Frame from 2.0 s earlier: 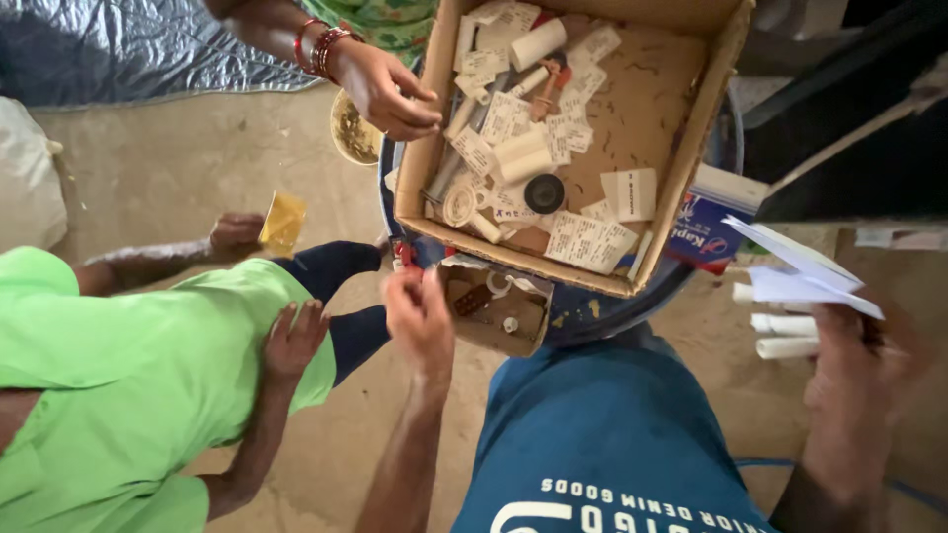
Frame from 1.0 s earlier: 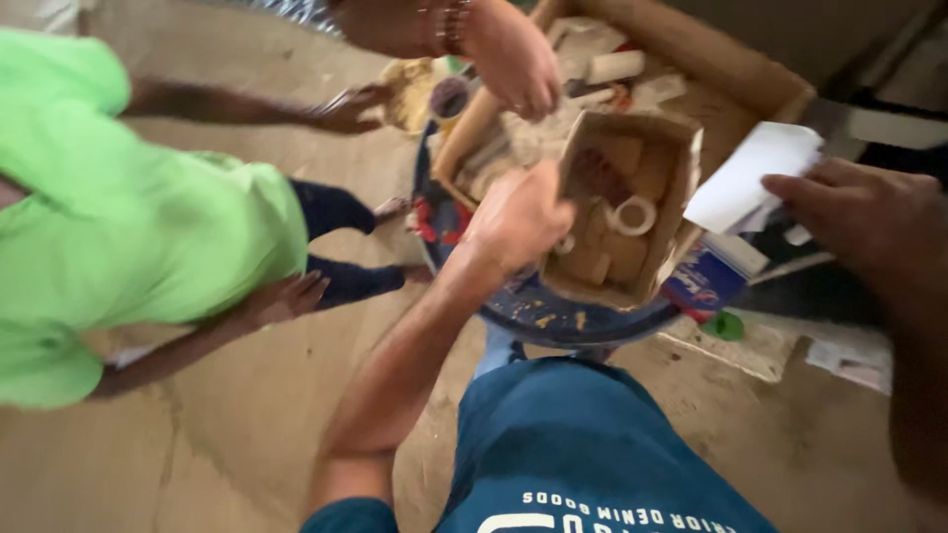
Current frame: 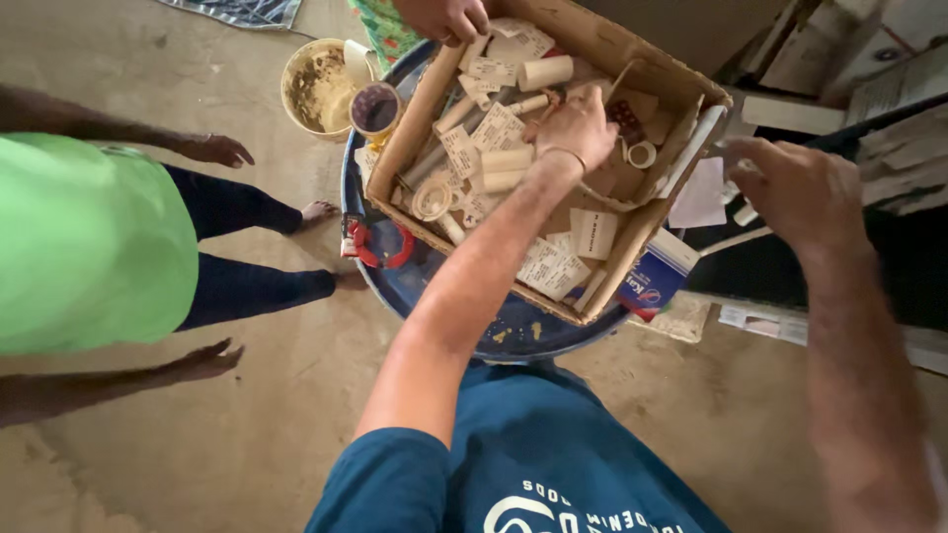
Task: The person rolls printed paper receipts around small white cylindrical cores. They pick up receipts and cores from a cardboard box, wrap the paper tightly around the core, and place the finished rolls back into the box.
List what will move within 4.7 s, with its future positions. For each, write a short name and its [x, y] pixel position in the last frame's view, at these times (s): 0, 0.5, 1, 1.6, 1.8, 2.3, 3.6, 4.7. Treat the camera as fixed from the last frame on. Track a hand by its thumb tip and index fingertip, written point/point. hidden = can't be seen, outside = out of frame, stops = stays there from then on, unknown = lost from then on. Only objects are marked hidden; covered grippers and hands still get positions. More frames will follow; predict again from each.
small open cardboard box: [640, 136] [693, 127] stops
white paper slip: [698, 194] hidden hidden [803, 257] [803, 257] hidden hidden [554, 258]
bunch of small white paper rolls: [745, 212] [690, 241] [669, 351] [606, 459] [588, 469] [592, 457] hidden [547, 488]
left hand: [612, 124]/[594, 98] [717, 198]/[732, 178] [679, 364]/[684, 289] [613, 446]/[629, 392] [577, 444]/[580, 413] [497, 290]/[494, 278] [470, 168]/[462, 174] [517, 229]/[518, 235]
right hand: [730, 175]/[739, 150] [689, 209]/[682, 214] [658, 327]/[655, 315] [614, 424]/[602, 422] [613, 448]/[601, 451] [606, 441]/[598, 446] [558, 480]/[556, 482] [552, 463]/[552, 470]

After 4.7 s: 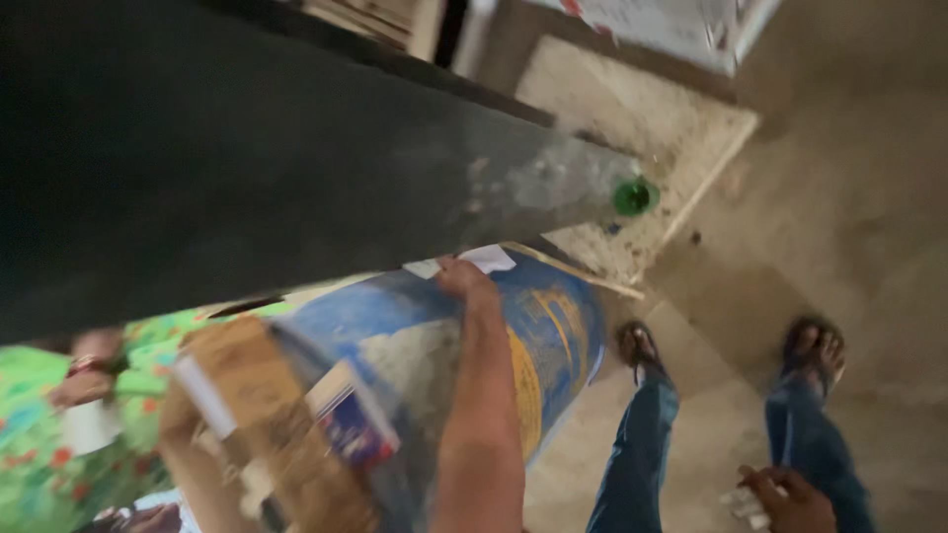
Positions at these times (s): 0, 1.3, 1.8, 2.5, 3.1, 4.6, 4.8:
white paper slip: [471, 262] outside outside outside outside hidden hidden
bunch of small white paper rolls: [749, 505] outside outside outside outside outside outside
left hand: [439, 255]/[455, 249] outside outside outside [332, 489]/[337, 488] outside outside
right hand: [736, 460]/[749, 467] outside outside outside outside/[572, 503] outside outside

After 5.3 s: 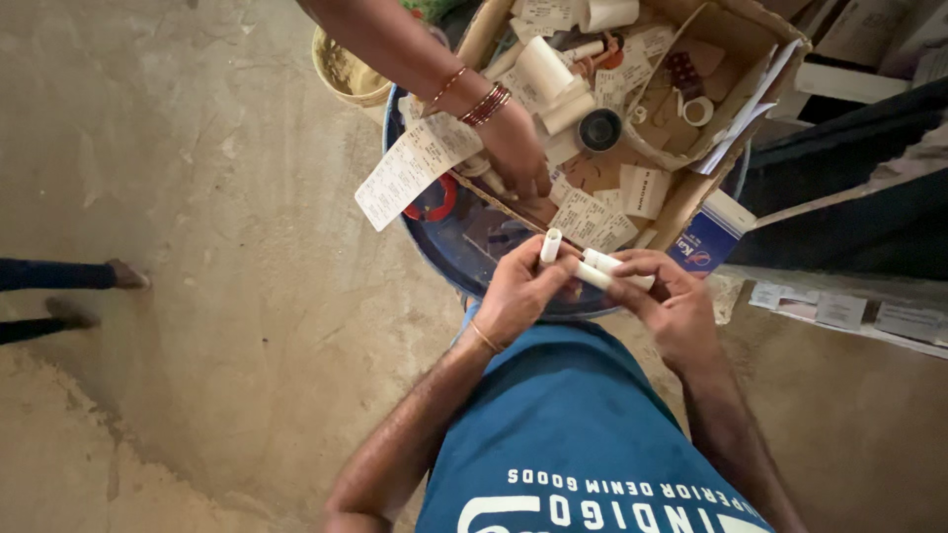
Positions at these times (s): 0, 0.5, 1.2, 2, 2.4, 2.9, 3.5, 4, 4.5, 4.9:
bunch of small white paper rolls: [595, 265] [627, 207] [636, 189] stops
long printed receipt roll: [511, 92] [511, 92] [504, 119] [485, 310] [506, 307] [521, 264] [567, 283] [572, 297] [574, 315] [570, 316]
left hand: [571, 262]/[573, 258] [582, 235]/[578, 218] [417, 201]/[378, 164] [390, 417]/[398, 406] [437, 354]/[423, 286] [485, 265]/[496, 247] [551, 273]/[556, 262] [550, 286]/[560, 276] [566, 304]/[571, 292] [562, 302]/[564, 298]
right hand: [616, 287]/[618, 268] [668, 199]/[671, 182] [632, 270]/[630, 258] [523, 242]/[514, 229] [487, 303]/[481, 287] [514, 299]/[532, 245] [573, 285]/[574, 268] [590, 295]/[585, 279] [587, 308]/[588, 289] [581, 309]/[582, 296]

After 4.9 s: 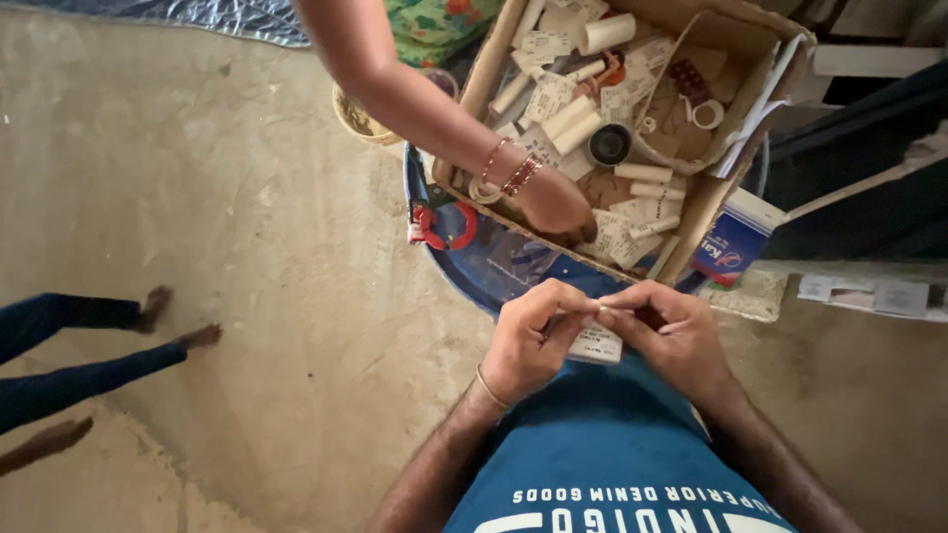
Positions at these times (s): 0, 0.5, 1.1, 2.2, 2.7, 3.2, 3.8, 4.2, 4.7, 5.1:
long printed receipt roll: [597, 326] [596, 330] [594, 306] [593, 307] [589, 309] [593, 306] [601, 303] [589, 289] [588, 306] [590, 307]
left hand: [586, 311]/[589, 307] [591, 308]/[592, 298] [589, 299]/[587, 288] [589, 291]/[588, 279] [579, 283]/[578, 274] [591, 295]/[590, 285] [609, 301]/[607, 286] [585, 282]/[581, 268] [581, 278]/[582, 269] [587, 287]/[586, 275]
right hand: [607, 317]/[607, 304] [613, 323]/[615, 311] [602, 312]/[615, 267] [604, 307]/[614, 279] [606, 297]/[609, 288] [616, 289]/[615, 273] [623, 314]/[629, 236] [613, 297]/[612, 279] [609, 294]/[612, 278] [618, 292]/[615, 267]

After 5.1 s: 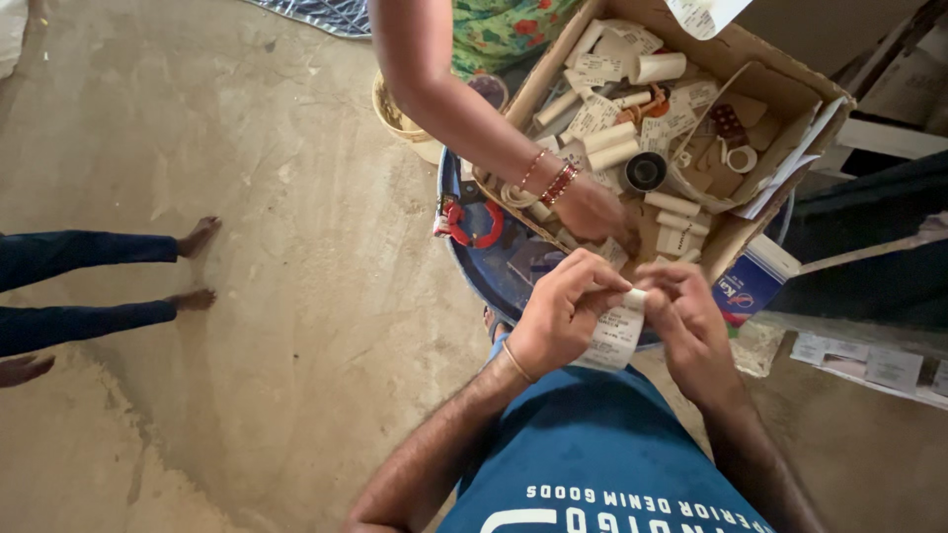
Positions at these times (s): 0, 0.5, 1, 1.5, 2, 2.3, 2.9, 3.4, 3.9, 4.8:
long printed receipt roll: [619, 317] [626, 316] [620, 317] [621, 309] [627, 312] [622, 303] [615, 314] [618, 321] [639, 317] [649, 320]
left hand: [622, 295]/[623, 284] [626, 298]/[625, 289] [620, 293]/[621, 283] [622, 312]/[619, 297] [620, 331]/[626, 281] [617, 319]/[617, 277] [611, 326]/[616, 291] [619, 338]/[624, 298] [639, 313]/[631, 295] [643, 324]/[642, 314]
right hand: [646, 307]/[646, 283] [657, 298]/[659, 259] [641, 310]/[644, 298] [638, 302]/[641, 284] [644, 312]/[663, 278] [640, 323]/[646, 302] [631, 330]/[641, 303] [642, 329]/[641, 314] [753, 282]/[746, 270] [676, 319]/[669, 307]

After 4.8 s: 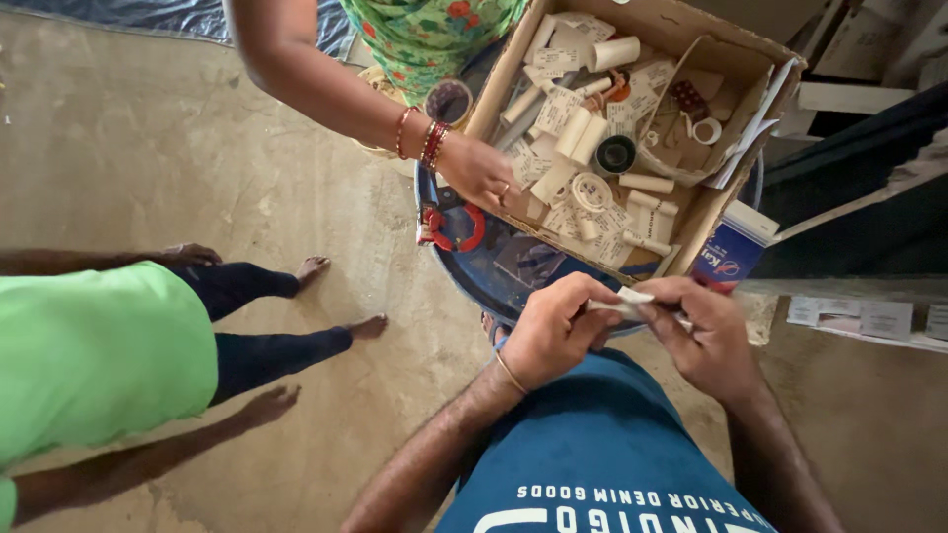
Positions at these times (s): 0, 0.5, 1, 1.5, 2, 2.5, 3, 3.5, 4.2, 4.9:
long printed receipt roll: [625, 308] [620, 318] [613, 316] [624, 319] [630, 311] [661, 234] [665, 226] hidden hidden hidden
left hand: [616, 313]/[614, 303] [605, 321]/[596, 302] [588, 284]/[582, 301] [591, 287]/[590, 312] [600, 286]/[595, 309] [568, 259]/[583, 279] [528, 266]/[540, 275] [518, 277]/[529, 284] [515, 284]/[525, 289] [513, 285]/[524, 291]
right hand: [651, 303]/[643, 292] [630, 339]/[632, 298] [626, 330]/[622, 298] [624, 330]/[619, 304] [625, 323]/[625, 289] [679, 237]/[681, 228] [666, 201]/[666, 190] [614, 199]/[620, 163] [629, 161]/[625, 156] [676, 166]/[667, 170]

